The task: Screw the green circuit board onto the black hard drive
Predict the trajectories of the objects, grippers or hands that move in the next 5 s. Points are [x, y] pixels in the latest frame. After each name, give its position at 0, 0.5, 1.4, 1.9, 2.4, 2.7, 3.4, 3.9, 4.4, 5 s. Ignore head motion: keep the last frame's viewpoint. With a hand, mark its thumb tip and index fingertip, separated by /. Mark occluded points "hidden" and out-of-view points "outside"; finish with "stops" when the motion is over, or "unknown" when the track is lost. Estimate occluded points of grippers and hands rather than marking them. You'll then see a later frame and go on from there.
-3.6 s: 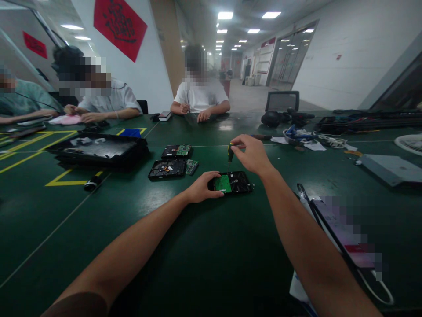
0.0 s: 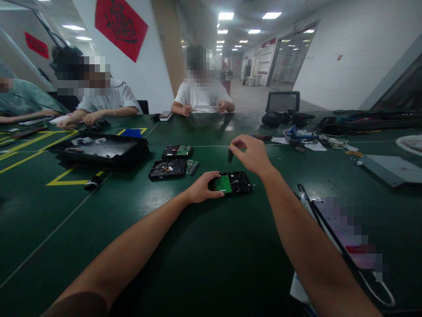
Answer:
right hand: [231, 147]/[232, 146] [233, 147]/[231, 145] [232, 146]/[233, 146] [233, 146]/[233, 146] [233, 146]/[232, 145] [233, 147]/[232, 145] [230, 151]/[231, 146] [229, 153]/[229, 147] [225, 154]/[228, 156] [225, 155]/[227, 154]

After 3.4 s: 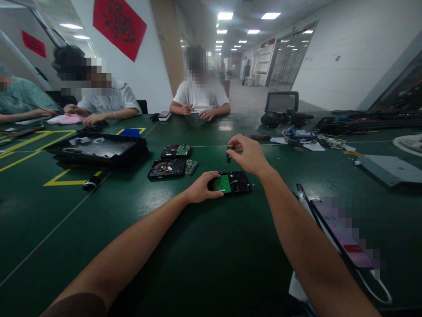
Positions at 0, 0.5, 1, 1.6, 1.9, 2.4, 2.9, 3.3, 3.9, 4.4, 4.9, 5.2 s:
right hand: [230, 151]/[230, 146] [228, 153]/[228, 147] [224, 154]/[227, 156] [224, 155]/[226, 154] [224, 150]/[223, 157] [226, 149]/[226, 155] stops

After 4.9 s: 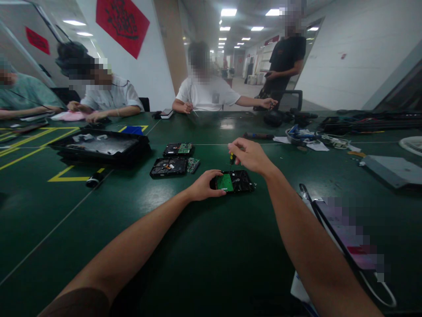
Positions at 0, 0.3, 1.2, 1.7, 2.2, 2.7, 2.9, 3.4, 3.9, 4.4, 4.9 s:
yellow and black screwdriver: [232, 159] [233, 161] [263, 166] [258, 174] [259, 172] [261, 172] [260, 172] [261, 170] [251, 167] [247, 170] [247, 168]
black hard drive with green circuit board: [233, 182] [234, 183] [233, 182] [233, 182] [231, 183] [231, 191] stops
left hand: [225, 194]/[225, 174] [224, 194]/[225, 173] [224, 195]/[224, 171] [227, 196]/[223, 169] [223, 197]/[223, 170] [218, 202]/[224, 169] [218, 197]/[222, 167] [226, 198]/[221, 171] [224, 198]/[220, 174] [223, 196]/[220, 171] [220, 191]/[217, 169]
right hand: [229, 148]/[230, 151] [230, 154]/[231, 152] [248, 152]/[249, 154] [256, 188]/[256, 180] [256, 178]/[256, 177] [259, 182]/[259, 178] [257, 180]/[258, 178] [259, 177]/[258, 177] [250, 176]/[247, 174] [245, 178]/[246, 177] [245, 176]/[244, 175]

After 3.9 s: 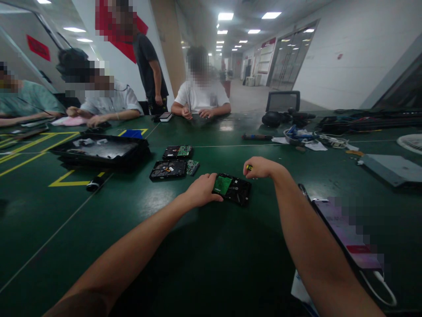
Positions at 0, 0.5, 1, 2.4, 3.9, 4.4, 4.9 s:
yellow and black screwdriver: [250, 168] [246, 171] [246, 169] [240, 171] [233, 168] [240, 145] [238, 141]
left hand: [223, 200]/[220, 176] [223, 197]/[220, 173] [219, 193]/[217, 171] [228, 195]/[218, 171] [222, 187]/[224, 177] stops
right hand: [249, 177]/[246, 175] [244, 179]/[245, 178] [244, 177]/[243, 176] [239, 178]/[235, 177] [232, 173]/[229, 173] [233, 151]/[232, 151] [232, 150]/[229, 149]

